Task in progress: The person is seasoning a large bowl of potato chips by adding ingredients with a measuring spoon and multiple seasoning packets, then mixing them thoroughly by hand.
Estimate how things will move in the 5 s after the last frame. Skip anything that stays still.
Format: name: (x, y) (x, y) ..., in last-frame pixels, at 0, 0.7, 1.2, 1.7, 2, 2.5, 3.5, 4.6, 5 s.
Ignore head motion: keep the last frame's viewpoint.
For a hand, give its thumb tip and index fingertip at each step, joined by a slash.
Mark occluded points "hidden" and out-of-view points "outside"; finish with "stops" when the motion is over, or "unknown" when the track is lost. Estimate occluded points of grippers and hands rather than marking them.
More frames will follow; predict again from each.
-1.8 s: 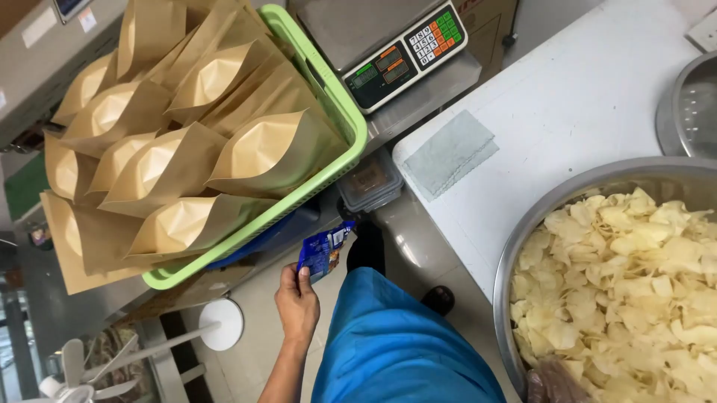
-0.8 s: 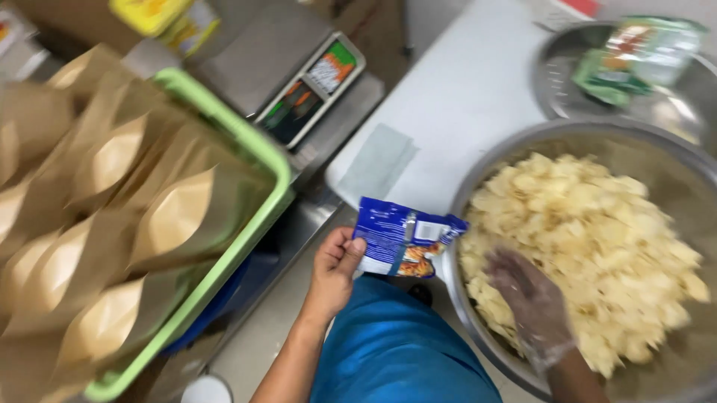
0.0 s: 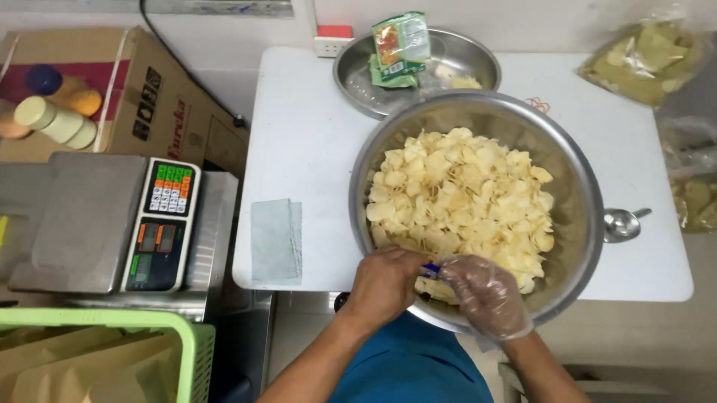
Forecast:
blue seasoning packet: (430, 270) (456, 232) (484, 244) (492, 234) (503, 240) (483, 240) hidden (478, 237) (477, 226)
large steel mixing bowl: (475, 210) (429, 207) (446, 208) stops
pile of potato chips: (459, 207) (423, 212) (438, 210) stops
left hand: (404, 273)/(426, 267) (439, 213)/(439, 214) (479, 231)/(481, 224) (489, 219)/(486, 222) (490, 234)/(486, 234) (475, 239)/(475, 241) (487, 230)/(480, 237) (481, 231)/(476, 228) (482, 228)/(483, 229)
right hand: (446, 274)/(444, 266) (531, 282)/(536, 295) (499, 232)/(487, 230) (516, 231)/(513, 229) (528, 235)/(517, 222) (499, 230)/(489, 228) (494, 217)/(493, 227) (492, 229)/(492, 235) (483, 209)/(478, 215)

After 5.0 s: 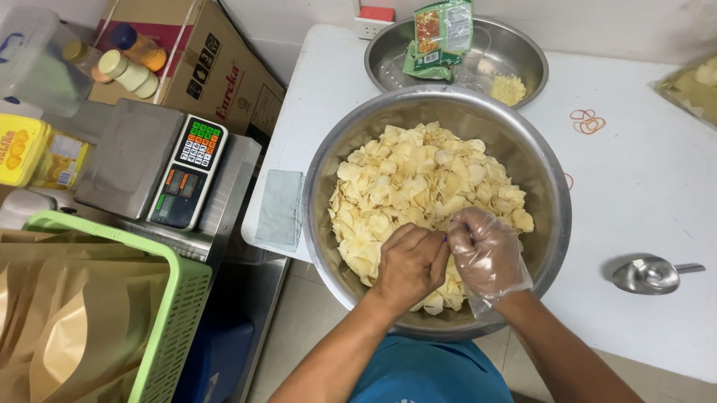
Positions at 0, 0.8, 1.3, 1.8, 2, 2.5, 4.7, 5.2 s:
blue seasoning packet: (446, 237) (451, 237) (429, 240) (371, 251) (367, 237) (378, 218) hidden hidden
small blue packet corner: hidden hidden (546, 149) (495, 74) (505, 90) stops
green seasoning packet with barcode: (443, 29) (443, 29) (443, 29) (443, 29) (443, 29) (443, 29) (459, 60) (438, 62)
left hand: (448, 240)/(449, 242) (461, 237)/(459, 238) (420, 238)/(418, 236) (355, 258)/(358, 225) (364, 242)/(359, 224) (368, 218)/(360, 194) (457, 102)/(460, 93) (419, 61)/(423, 52)
right hand: (458, 222)/(452, 226) (466, 228)/(456, 231) (531, 151)/(539, 143) (489, 74)/(498, 60) (442, 132)/(432, 131) (407, 229)/(399, 219) unknown

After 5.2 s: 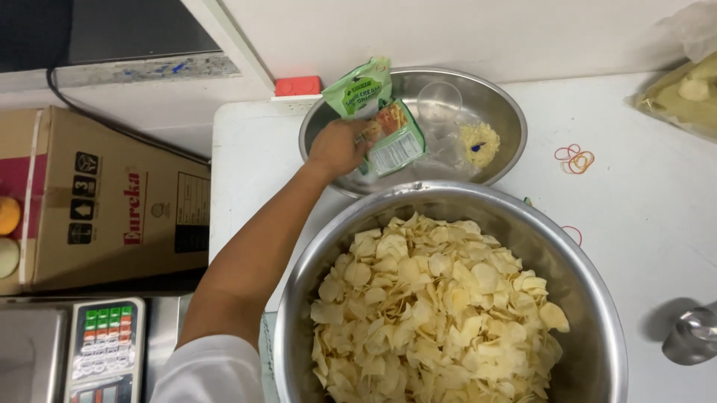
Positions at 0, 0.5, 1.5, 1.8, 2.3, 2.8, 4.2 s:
left hand: (368, 141)/(369, 125) (419, 343)/(421, 355) outside outside outside outside outside

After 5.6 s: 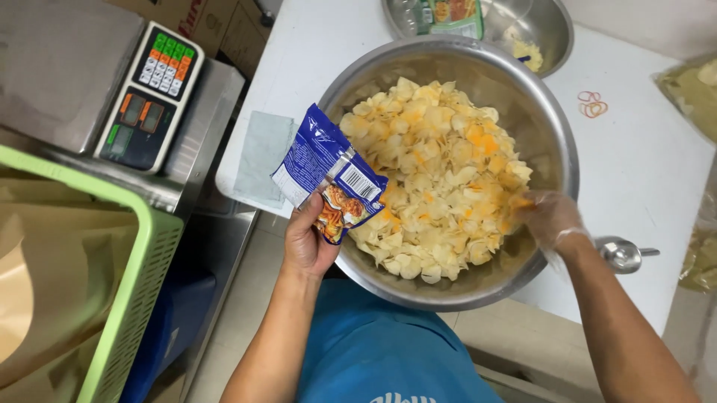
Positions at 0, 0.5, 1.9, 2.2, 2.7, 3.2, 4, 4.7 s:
blue seasoning packet: (329, 176) (298, 191) (364, 173) (286, 173) (285, 151) (302, 144) (318, 182) (322, 179)
left hand: (316, 188)/(328, 170) (291, 206)/(295, 188) (379, 192)/(350, 165) (289, 185)/(280, 169) (285, 167)/(278, 143) (302, 163)/(296, 136) (318, 197)/(308, 177) (324, 196)/(313, 172)
right hand: (508, 215)/(516, 201) (382, 217)/(380, 203) (422, 183)/(419, 177) (372, 176)/(373, 163) (450, 113)/(457, 104) (546, 152)/(548, 163) (373, 229)/(371, 228) (489, 216)/(474, 217)

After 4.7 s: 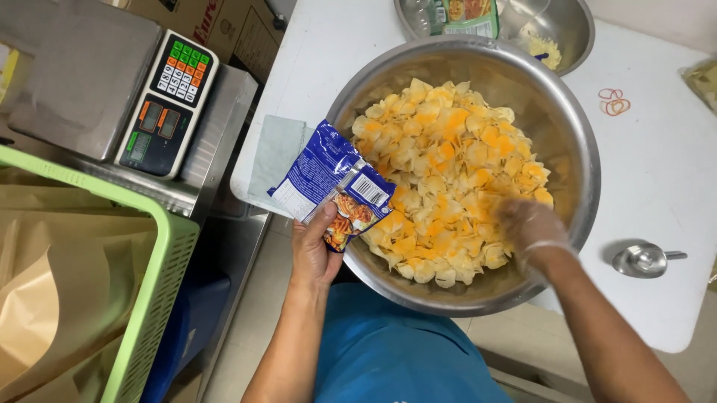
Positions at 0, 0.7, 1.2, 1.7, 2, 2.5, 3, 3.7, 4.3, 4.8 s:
blue seasoning packet: (333, 187) (306, 186) (330, 176) (406, 182) (436, 194) (403, 171) (339, 177) (308, 165) (281, 204) (317, 182)
pile of potato chips: (448, 181) (448, 181) (448, 181) (448, 181) (448, 181) (448, 181) (448, 181) (448, 181) (436, 190) (433, 183)
left hand: (335, 204)/(324, 180) (306, 199)/(297, 178) (330, 189)/(322, 167) (419, 210)/(393, 175) (442, 223)/(421, 188) (419, 194)/(391, 168) (344, 200)/(330, 169) (310, 178)/(302, 157) (282, 217)/(275, 193) (322, 198)/(316, 173)
right hand: (503, 220)/(488, 221) (499, 190)/(505, 200) (476, 207)/(499, 211) (461, 220)/(455, 211) (472, 204)/(468, 199) (465, 196)/(466, 189) (555, 164)/(539, 153) (503, 201)/(499, 187) (492, 106)/(509, 123) (463, 212)/(467, 176)

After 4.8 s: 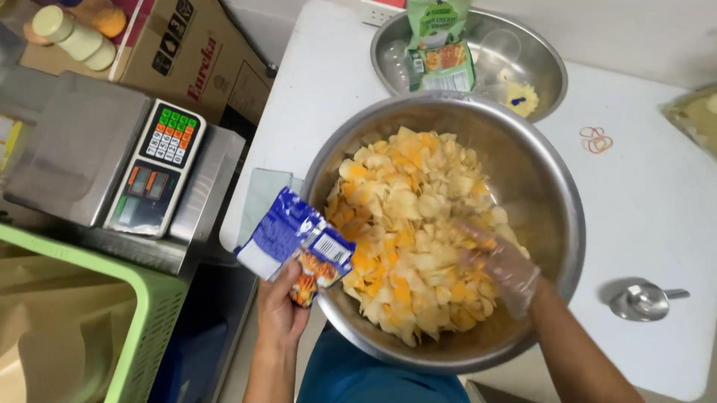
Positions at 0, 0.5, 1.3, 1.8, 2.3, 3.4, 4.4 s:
blue seasoning packet: (296, 246) (427, 260) (348, 262) (301, 254) (269, 265) (429, 250) (305, 254)
pile of potato chips: (417, 235) (430, 238) (430, 238) (430, 238) (417, 235) (436, 248) (436, 248)
left hand: (299, 265)/(296, 236) (437, 291)/(411, 253) (358, 281)/(335, 252) (311, 277)/(293, 245) (278, 283)/(265, 258) (440, 279)/(414, 245) (315, 279)/(298, 248)
right hand: (449, 264)/(452, 225) (468, 283)/(455, 274) (500, 179)/(487, 166) (493, 258)/(488, 249) (388, 146)/(398, 132) (472, 272)/(465, 253) (543, 226)/(527, 217)

